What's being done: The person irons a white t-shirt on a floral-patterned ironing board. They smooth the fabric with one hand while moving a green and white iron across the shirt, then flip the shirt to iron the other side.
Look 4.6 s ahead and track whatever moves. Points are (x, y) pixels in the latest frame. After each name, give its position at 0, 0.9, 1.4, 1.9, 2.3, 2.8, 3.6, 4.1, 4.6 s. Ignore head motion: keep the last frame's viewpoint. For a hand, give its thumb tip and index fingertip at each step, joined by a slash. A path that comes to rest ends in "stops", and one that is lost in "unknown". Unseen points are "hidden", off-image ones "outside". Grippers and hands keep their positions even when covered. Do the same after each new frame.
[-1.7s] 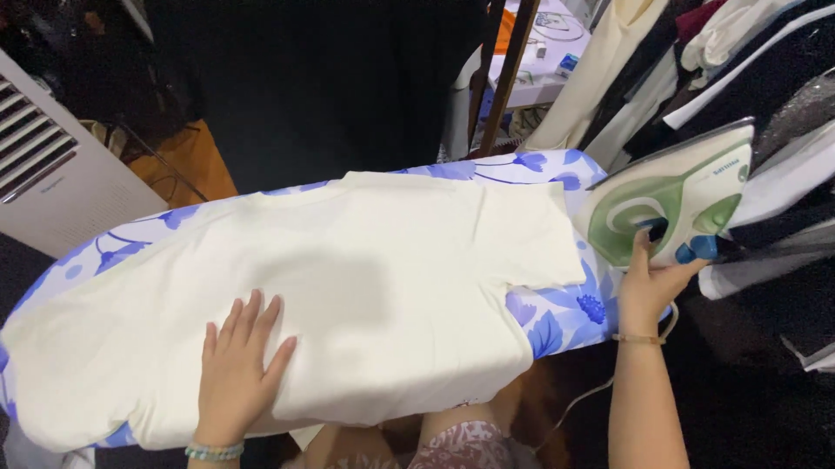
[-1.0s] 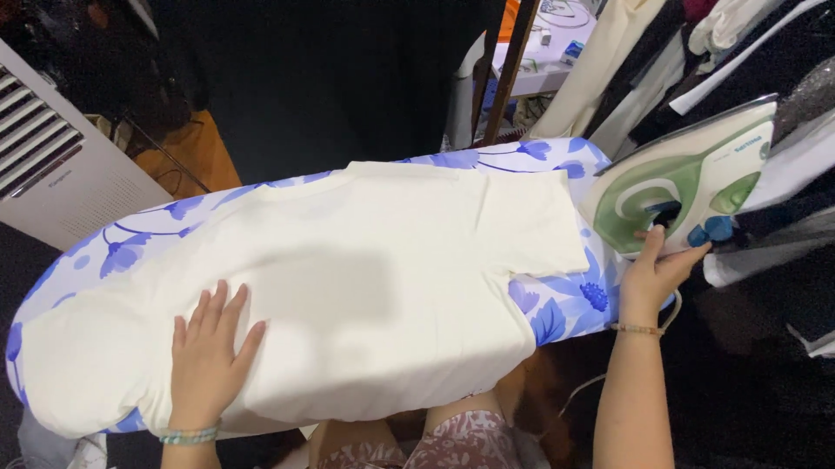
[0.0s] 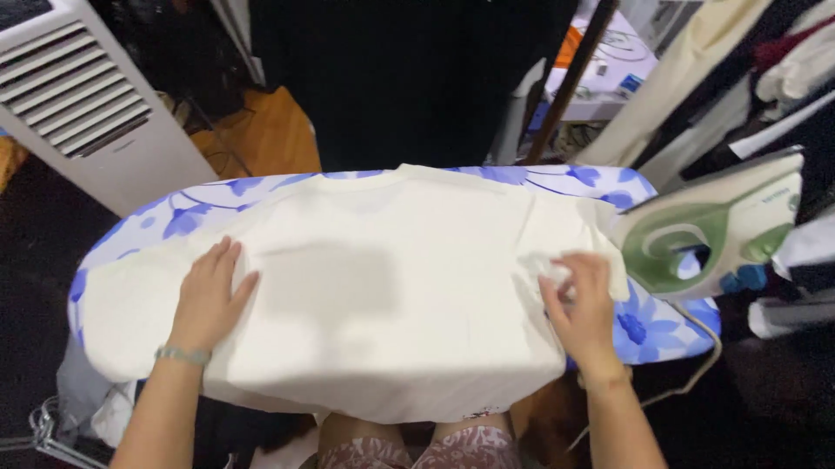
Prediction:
white t-shirt with cartoon print: (378, 297) (371, 261) (371, 269) (375, 273) (371, 270) (382, 270) (380, 279) stops
green and white iron: (707, 232) (707, 232) (707, 232) (707, 232) (707, 232) (707, 232) (707, 232) (707, 232) (691, 211)
left hand: (256, 274)/(238, 247) (188, 180)/(179, 200) (221, 163)/(191, 153) (169, 232)/(121, 241) (123, 227)/(116, 248) (227, 239)/(229, 220) (124, 242)/(99, 220) (262, 306)/(247, 274) (222, 311)/(199, 284)
right hand: (540, 280)/(555, 263) (522, 130)/(535, 151) (493, 138)/(508, 108) (534, 191)/(538, 178) (566, 185)/(560, 149) (551, 183)/(557, 183) (554, 176)/(561, 153) (536, 284)/(544, 254) (687, 234)/(728, 236)

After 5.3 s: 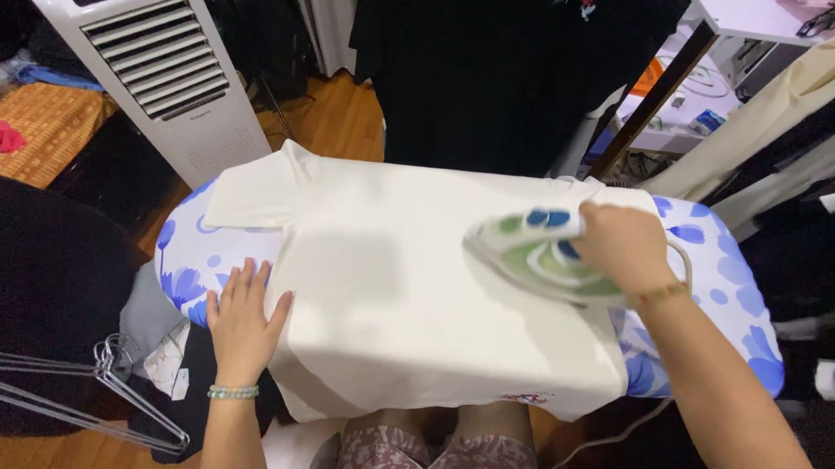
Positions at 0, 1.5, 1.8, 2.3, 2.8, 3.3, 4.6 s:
green and white iron: (548, 257) (528, 192) (508, 213) (513, 342) (462, 194) (440, 315) (345, 328)
left hand: (289, 289)/(266, 265) (289, 292)/(264, 266) (281, 291)/(266, 267) (276, 290)/(268, 266) (274, 290)/(268, 266) (272, 292)/(267, 268) (228, 299)/(232, 269)
right hand: (583, 243)/(590, 224) (553, 170)/(555, 160) (532, 191)/(538, 181) (556, 328)/(543, 301) (481, 173)/(486, 160) (483, 308)/(466, 276) (374, 301)/(362, 283)

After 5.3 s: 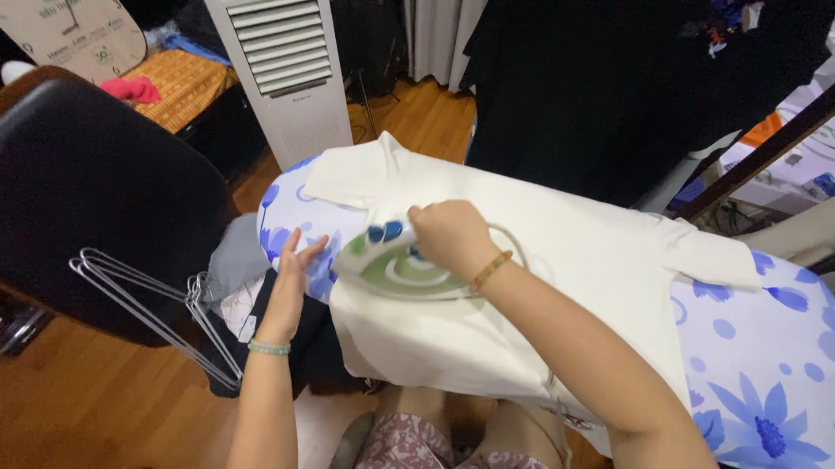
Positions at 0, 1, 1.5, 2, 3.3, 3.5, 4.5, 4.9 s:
white t-shirt with cartoon print: (522, 261) (522, 261) (522, 261) (522, 261) (503, 293) (501, 288) (517, 286) (514, 290)
green and white iron: (404, 261) (566, 373) outside outside outside stops
left hand: (285, 254)/(295, 232) (362, 275)/(341, 236) (464, 301)/(459, 255) (461, 303)/(461, 257) (370, 199)/(378, 195) (378, 184)/(380, 183) (397, 156)/(385, 149) (400, 196)/(393, 199)
right hand: (426, 242)/(421, 219) (620, 376)/(620, 357) outside outside (676, 284)/(676, 260) (677, 259)/(673, 252) (673, 241)/(692, 241) (669, 265)/(674, 275)

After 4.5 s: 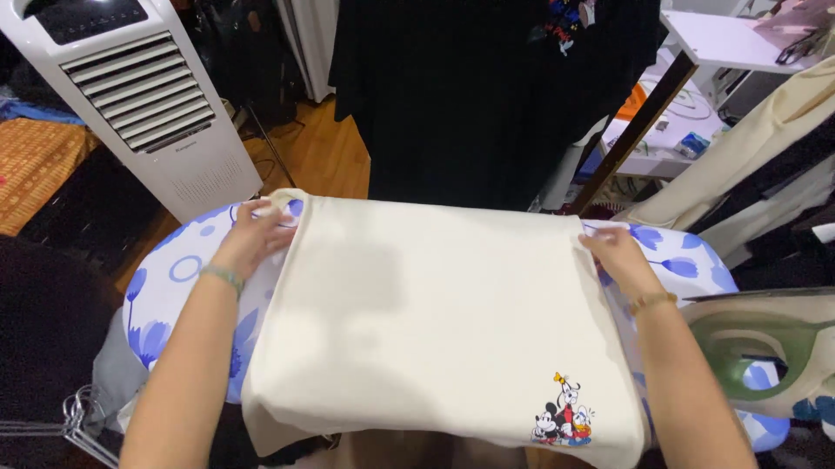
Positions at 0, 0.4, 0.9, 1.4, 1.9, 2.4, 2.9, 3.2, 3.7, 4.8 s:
green and white iron: (770, 354) (770, 354) (770, 354) (770, 354) (780, 332) (688, 289) (569, 286) (574, 237) (578, 376) (511, 294)
left hand: (279, 210)/(267, 203) (299, 248)/(294, 251) (292, 276)/(281, 276) (247, 371)/(225, 366) (400, 344)/(387, 301) (353, 354)/(327, 303) (353, 360)/(320, 307) (352, 358)/(319, 307) stops
right hand: (579, 235)/(597, 230) (581, 258)/(588, 266) (585, 280)/(601, 275) (649, 399)/(678, 383) (754, 356)/(811, 365) (721, 317)/(741, 306) (602, 267)/(602, 258) (617, 220)/(606, 230) (619, 368)/(612, 350) (530, 274)/(526, 247)

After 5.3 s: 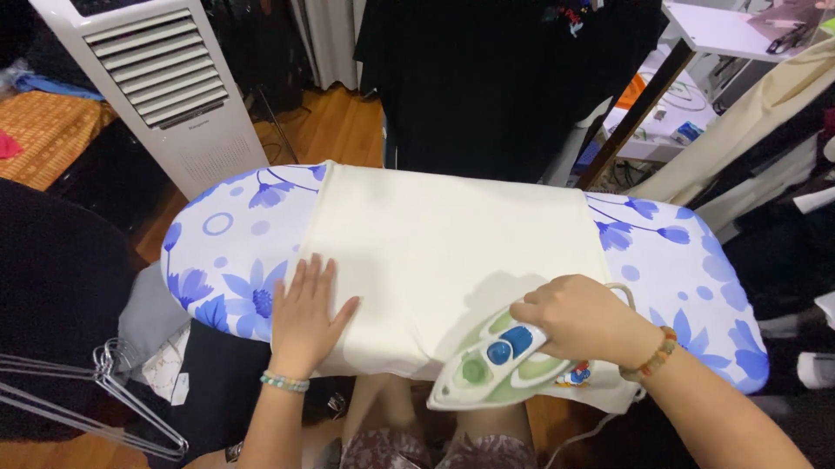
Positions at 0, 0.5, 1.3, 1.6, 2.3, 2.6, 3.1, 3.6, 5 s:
green and white iron: (509, 358) (454, 187) (420, 310) (441, 340) (370, 206) (347, 293) (383, 377) (679, 330) (743, 263)
left hand: (361, 295)/(333, 265) (291, 306)/(275, 326) (279, 309)/(274, 328) (279, 307)/(274, 325) (277, 308)/(274, 326) (257, 307)/(271, 320) (260, 297)/(263, 277) (388, 318)/(373, 266) (348, 299)/(333, 261)
right hand: (541, 341)/(522, 320) (463, 173)/(470, 159) (449, 298)/(444, 275) (470, 312)/(458, 297) (393, 179)/(384, 177) (372, 263)/(372, 264) (387, 384)/(404, 360) (717, 345)/(735, 339) (717, 319)/(766, 328)

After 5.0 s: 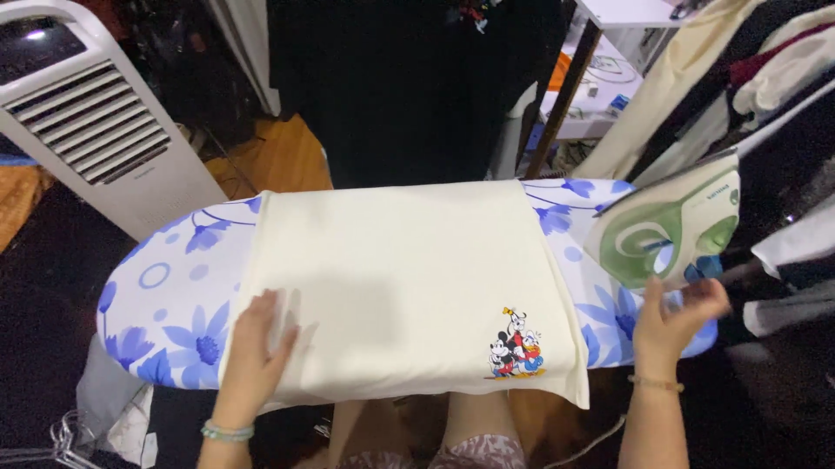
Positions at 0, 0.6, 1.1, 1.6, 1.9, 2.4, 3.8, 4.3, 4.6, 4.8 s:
white t-shirt with cartoon print: (404, 293) (407, 292) (396, 267) (396, 267) (397, 269) (390, 270) stops
green and white iron: (668, 228) (668, 228) (668, 228) (668, 228) (668, 228) (668, 228) (590, 279) (498, 233) (514, 288) (523, 325)
left hand: (296, 327)/(277, 292) (274, 285)/(269, 294) (266, 227)/(251, 238) (231, 325)/(229, 347) (226, 339)/(216, 354) (217, 348)/(211, 347) stops
right hand: (657, 282)/(700, 283) (534, 256)/(548, 259) (524, 194)/(529, 201) (571, 289)/(579, 282) (584, 303)/(602, 290) (646, 259)/(709, 272) (634, 271)/(635, 251) (522, 207)/(520, 206) (547, 268)/(546, 260) (550, 315)/(555, 292)

